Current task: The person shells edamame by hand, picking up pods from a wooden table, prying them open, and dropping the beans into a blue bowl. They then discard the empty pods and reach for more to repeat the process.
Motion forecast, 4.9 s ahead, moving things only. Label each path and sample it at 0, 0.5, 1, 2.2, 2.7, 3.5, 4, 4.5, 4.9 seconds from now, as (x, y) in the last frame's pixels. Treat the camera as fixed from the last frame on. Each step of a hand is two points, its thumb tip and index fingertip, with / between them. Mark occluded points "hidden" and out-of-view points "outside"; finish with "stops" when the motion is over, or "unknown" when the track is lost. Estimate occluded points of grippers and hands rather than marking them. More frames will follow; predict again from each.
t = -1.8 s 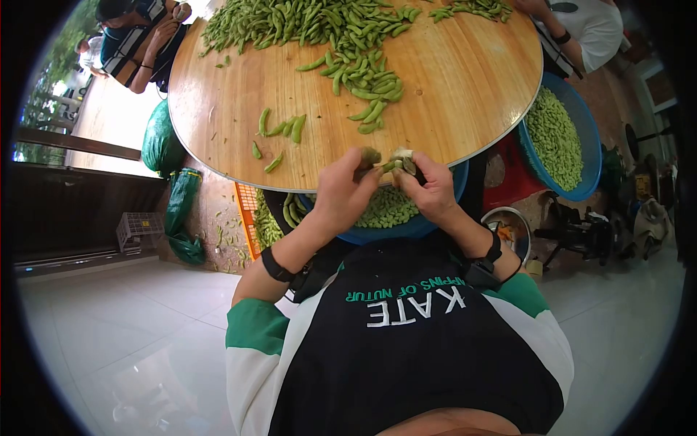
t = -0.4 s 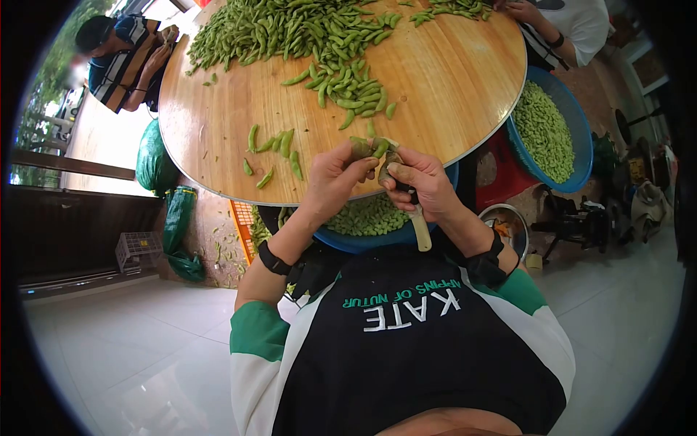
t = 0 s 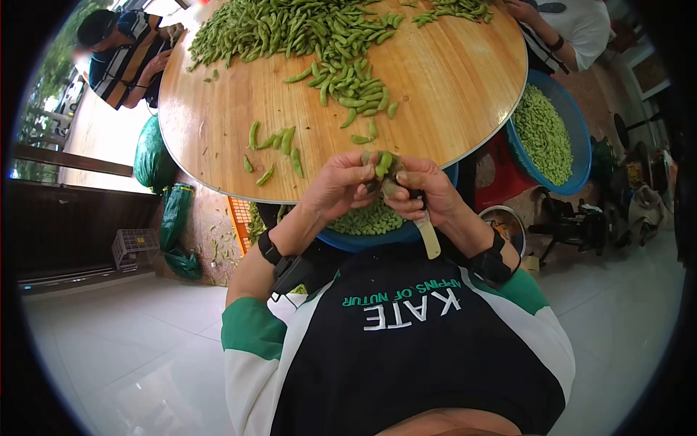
small knife with cream handle: (426, 230) (411, 232) (406, 195) (424, 209) (416, 217) (412, 185) (428, 204) (423, 213) (417, 216)
green edamame pod: (383, 165) (382, 153) (387, 160) (263, 177) stops
green edamame pod: hidden hidden hidden (362, 143) (378, 159) (388, 172) (285, 115) stops
green edamame pod: hidden hidden hidden (373, 128) (373, 128) (373, 128) (375, 121) (392, 150) (382, 159)
left hand: (369, 172)/(376, 172) (364, 169)/(365, 162) (370, 182)/(360, 183) (372, 142)/(368, 140) (371, 164)/(372, 159) (380, 167)/(381, 169) (355, 130)/(370, 120) (383, 161)/(386, 159) (374, 163)/(379, 157)
right hand: (402, 174)/(381, 164) (389, 165)/(374, 160) (381, 173)/(384, 153) (404, 163)/(389, 151) (390, 175)/(378, 174) (389, 178)/(387, 157) (405, 168)/(396, 154) (406, 159)/(388, 150) (393, 174)/(379, 156)

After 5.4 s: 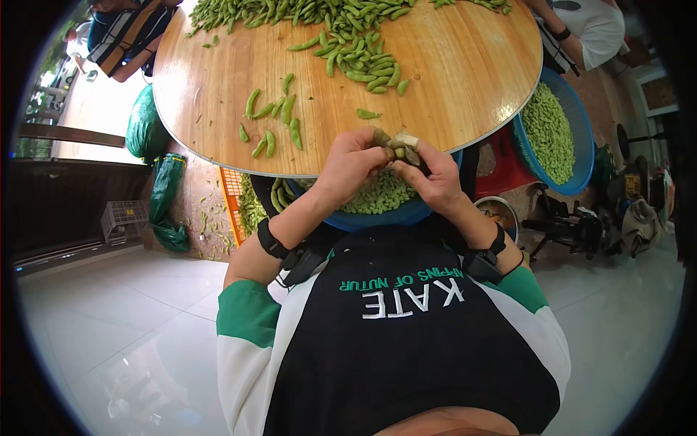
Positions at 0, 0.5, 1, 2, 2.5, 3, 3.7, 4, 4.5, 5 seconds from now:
small knife with cream handle: (425, 171) (417, 175) (406, 184) (416, 180) (426, 199) (428, 205) (436, 204) (438, 206) (442, 205) (435, 199)
green edamame pod: (397, 153) (385, 166) (372, 173) hidden hidden hidden hidden hidden hidden hidden
left hand: (387, 152)/(389, 154) (378, 171)/(377, 177) (365, 180)/(361, 176) (359, 118)/(354, 107) (346, 117)/(354, 107) (365, 126)/(367, 120) (392, 120)/(377, 115) (375, 134)/(378, 124) (317, 90)/(325, 80) (381, 102)/(373, 98)
right hand: (396, 170)/(393, 143) (394, 179)/(391, 162) (397, 186)/(391, 171) (394, 180)/(391, 168) (404, 163)/(394, 147) (408, 154)/(397, 149) (416, 152)/(404, 141) (420, 151)/(409, 137) (427, 151)/(416, 135) (427, 132)/(408, 120)

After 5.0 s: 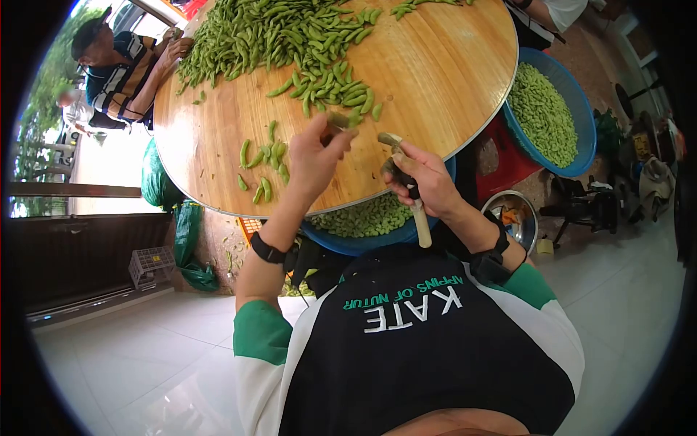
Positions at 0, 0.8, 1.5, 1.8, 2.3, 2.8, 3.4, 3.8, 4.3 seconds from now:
small knife with cream handle: (419, 219) (411, 227) (417, 234) (419, 225) (399, 176) (404, 170) (402, 209) (403, 207) (429, 220)
green edamame pod: (346, 126) (371, 152) (375, 154) (381, 153) (383, 167) (382, 170) (370, 201) (287, 177) (287, 177)
left hand: (352, 135)/(345, 133) (360, 163)/(360, 160) (365, 167)/(361, 157) (368, 163)/(374, 169) (379, 182)/(373, 181) (360, 176)/(366, 166) (358, 219)/(355, 209) (331, 179)/(334, 167) (345, 152)/(353, 141)
right hand: (399, 156)/(382, 146) (387, 166)/(366, 160) (391, 162)/(375, 162) (388, 171)/(381, 175) (391, 176)/(390, 160) (395, 171)/(396, 159) (387, 206)/(382, 193) (380, 210)/(380, 197) (410, 179)/(396, 163)

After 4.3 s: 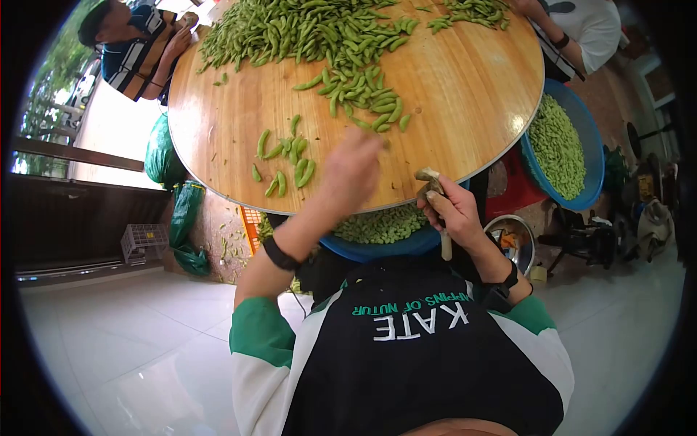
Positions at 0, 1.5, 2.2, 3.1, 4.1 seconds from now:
small knife with cream handle: (444, 237) (425, 203) (422, 213) (433, 239) (435, 247)
green edamame pod: hidden (397, 187) (342, 130) (314, 141) (314, 141)
green edamame pod: hidden hidden hidden (411, 165) (403, 179)
left hand: (371, 159)/(381, 149) (388, 176)/(388, 175) (342, 143)/(340, 136) (398, 171)/(397, 160) (393, 184)/(393, 184)
right hand: (432, 194)/(419, 177) (404, 195)/(395, 168) (400, 218)/(398, 199) (415, 182)/(399, 175) (417, 192)/(399, 183)

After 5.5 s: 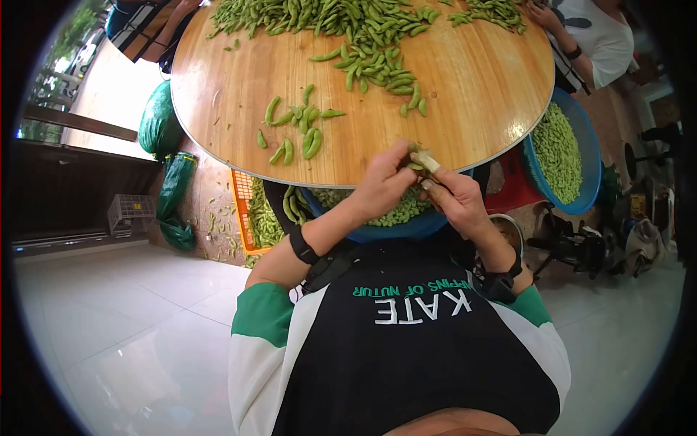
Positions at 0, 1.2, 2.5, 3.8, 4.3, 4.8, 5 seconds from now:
small knife with cream handle: (438, 191) (461, 219) (442, 213) (439, 218) (439, 219) (440, 207) (443, 204)
green edamame pod: (416, 167) (303, 88) stops
green edamame pod: hidden (407, 147) (415, 144) (412, 152) (415, 158) (411, 171) (367, 148)
left hand: (417, 168)/(421, 163) (398, 153)/(406, 145) (409, 145)/(411, 144) (405, 157)/(403, 153) (408, 159)/(407, 155) (409, 169)/(401, 169) (371, 163)/(365, 160)
right hand: (428, 186)/(416, 168) (449, 171)/(438, 157) (427, 161)/(413, 149) (424, 168)/(407, 146) (424, 174)/(410, 157) (421, 176)/(418, 158) (422, 207)/(416, 190)

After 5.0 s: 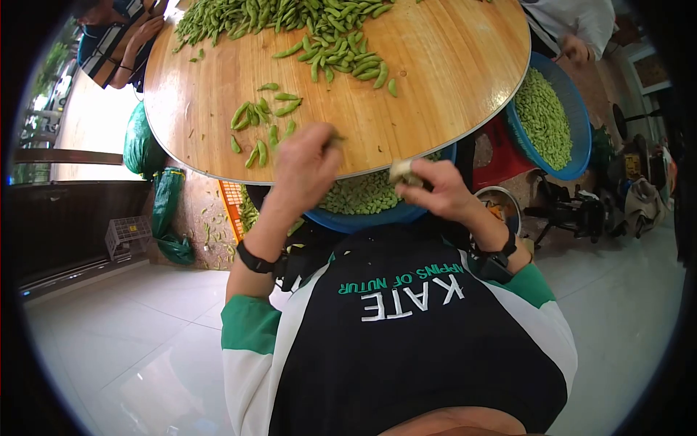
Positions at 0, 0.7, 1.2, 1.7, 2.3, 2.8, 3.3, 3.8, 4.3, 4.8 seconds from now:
small knife with cream handle: (423, 185) (456, 192) (448, 194) (426, 199) (406, 173) (418, 184) (440, 201) (435, 198) (415, 207) (419, 214)
green edamame pod: (392, 87) (392, 87) (405, 88) (391, 133) (383, 153) (369, 133) (288, 111) stops
green edamame pod: hidden hidden hidden (381, 75) (381, 75) (381, 75) (386, 71) (408, 119) (382, 130) (383, 131)
left hand: (341, 152)/(335, 150) (325, 155)/(302, 123) (399, 97)/(407, 85) (384, 142)/(386, 143) (371, 140)/(374, 147) (357, 139)/(359, 137) (385, 87)/(373, 80) (397, 128)/(396, 130) (370, 139)/(369, 137) (371, 147)/(369, 136)
right hand: (401, 191)/(392, 174) (440, 176)/(430, 165) (442, 138)/(426, 124) (407, 150)/(387, 140) (389, 163)/(376, 139) (397, 187)/(392, 170) (418, 162)/(404, 147) (423, 138)/(403, 121) (396, 147)/(380, 129) (399, 144)/(379, 129)

